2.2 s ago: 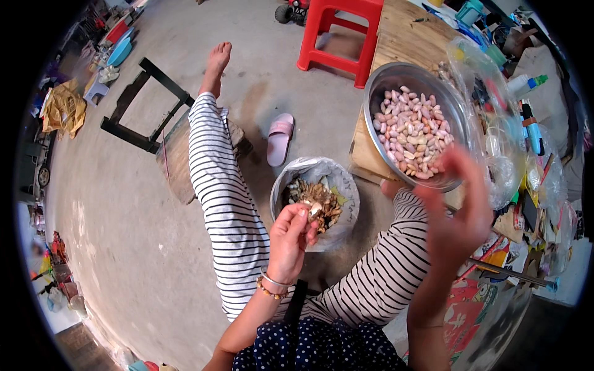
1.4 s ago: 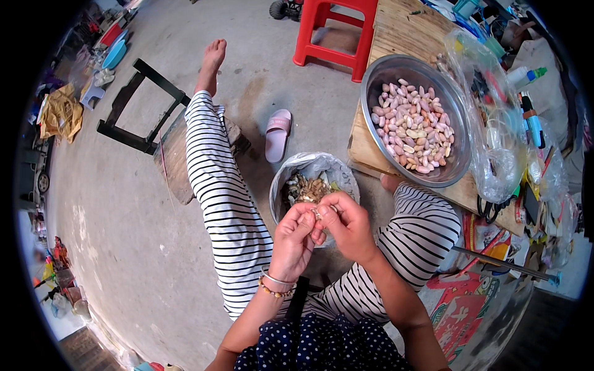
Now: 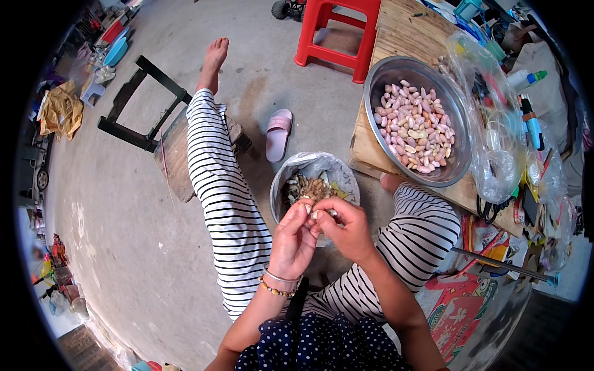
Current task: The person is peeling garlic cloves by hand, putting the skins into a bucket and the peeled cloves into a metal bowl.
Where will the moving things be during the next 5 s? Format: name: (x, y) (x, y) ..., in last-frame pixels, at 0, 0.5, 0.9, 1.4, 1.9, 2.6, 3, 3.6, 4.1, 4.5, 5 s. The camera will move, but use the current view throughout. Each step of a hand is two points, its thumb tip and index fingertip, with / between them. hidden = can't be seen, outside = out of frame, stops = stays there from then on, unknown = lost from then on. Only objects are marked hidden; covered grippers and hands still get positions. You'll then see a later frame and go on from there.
left hand: (301, 205)/(311, 202) (318, 213)/(319, 204) (326, 220)/(326, 210) (279, 198)/(285, 196) (312, 220)/(309, 205) (302, 213)/(301, 203) (307, 218)/(307, 209) (325, 197)/(352, 202) (313, 207)/(326, 209) stops
right hand: (320, 214)/(317, 210) (339, 190)/(314, 194) (342, 189)/(317, 193) (343, 191)/(318, 195) (453, 138)/(460, 113) (469, 123)/(467, 110) (469, 123)/(468, 112) (349, 253)/(336, 237) (469, 110)/(469, 107) (481, 105)/(478, 103) (460, 129)/(453, 123)

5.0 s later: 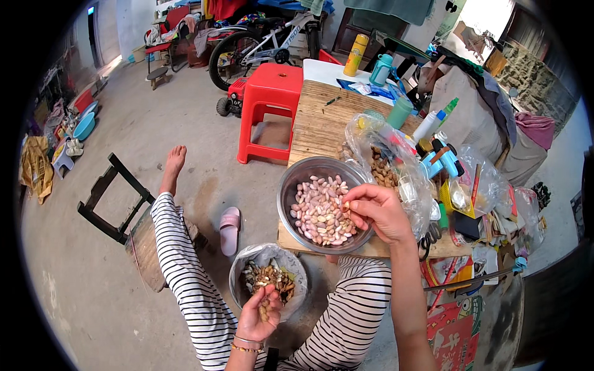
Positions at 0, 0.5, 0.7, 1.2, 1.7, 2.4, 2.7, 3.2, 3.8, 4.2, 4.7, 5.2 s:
handful of unshelled peanuts: (265, 310) (263, 287) (258, 291) (245, 296) (246, 296) (260, 306) (264, 294) (286, 259) hidden hidden hidden (253, 299)
small tan peanut: (347, 205) (302, 260) (286, 270) (278, 275) (269, 278) (268, 279) (273, 274) (314, 245) (329, 233) hidden hidden hidden
left hand: (260, 289)/(269, 288) (289, 274)/(285, 264) (281, 274)/(274, 268) (264, 281)/(262, 280) (264, 281)/(262, 279) (257, 279)/(266, 281) (270, 275)/(275, 276) (307, 249)/(310, 247) (312, 226)/(322, 234) (280, 257)/(283, 264) (256, 284)/(262, 283) (233, 278)/(257, 278)
right hand: (353, 204)/(347, 201) (310, 261)/(303, 251) (293, 270)/(287, 261) (287, 275)/(282, 269) (277, 276)/(276, 272) (274, 281)/(275, 277) (283, 275)/(282, 268) (322, 247)/(326, 240) (337, 235)/(341, 229) (312, 272)/(310, 267) (274, 286)/(275, 281) (261, 293)/(260, 289)

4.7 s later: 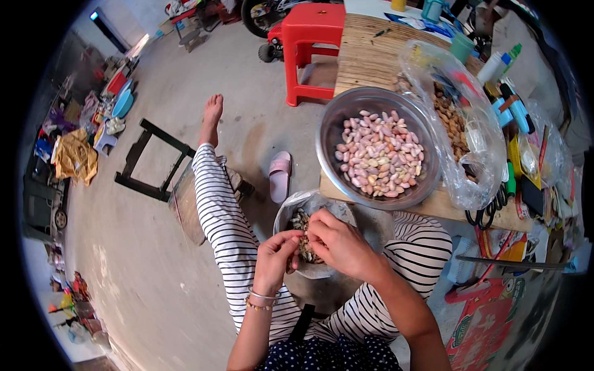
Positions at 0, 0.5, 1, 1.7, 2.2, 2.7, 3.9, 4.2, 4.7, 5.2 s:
left hand: (296, 238)/(303, 236) (270, 230)/(298, 231) (288, 235)/(302, 236) (299, 238)/(302, 233) (301, 238)/(302, 233) (291, 234)/(298, 229) (295, 238)/(299, 231) (295, 239)/(299, 231) (291, 240)/(295, 229) (289, 240)/(298, 232)
right hand: (314, 241)/(316, 236) (298, 250)/(298, 245) (306, 241)/(301, 234) (303, 235)/(300, 234) (303, 230)/(303, 237) (305, 232)/(299, 236) (303, 239)/(306, 235) (305, 241)/(306, 234) (299, 240)/(303, 237) (301, 239)/(299, 241)

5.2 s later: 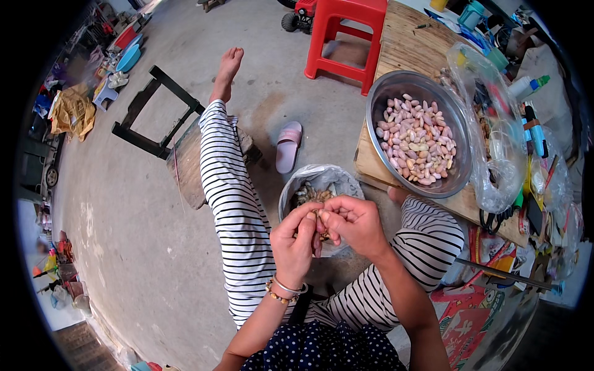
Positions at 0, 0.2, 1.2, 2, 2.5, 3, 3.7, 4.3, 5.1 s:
brown peanut pod: (317, 214) (322, 215) (342, 207) hidden hidden hidden hidden hidden hidden
left hand: (310, 214)/(321, 207) (311, 214)/(320, 207) (335, 212)/(337, 200) (294, 201)/(315, 196) (307, 208)/(315, 204) (313, 212)/(317, 209) (304, 204)/(314, 205) (311, 216)/(316, 206) (313, 219)/(316, 200)
right hand: (325, 215)/(321, 216) (328, 213)/(323, 215) (415, 169)/(426, 159) (320, 237)/(322, 223) (320, 224)/(323, 211) (321, 221)/(321, 213) (322, 215)/(314, 211) (329, 211)/(320, 207) (318, 214)/(319, 222)

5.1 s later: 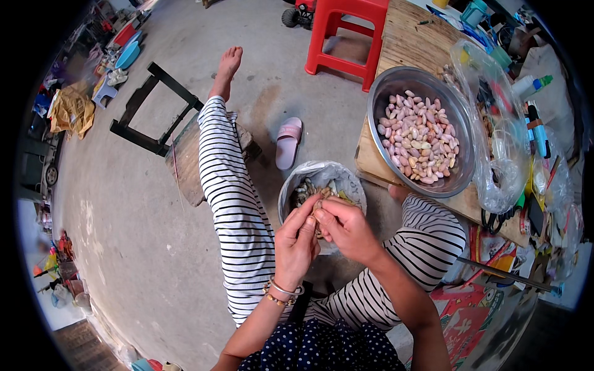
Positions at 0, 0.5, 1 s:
right hand: (318, 212)/(319, 221) (315, 217)/(307, 211) (322, 214)/(320, 201)

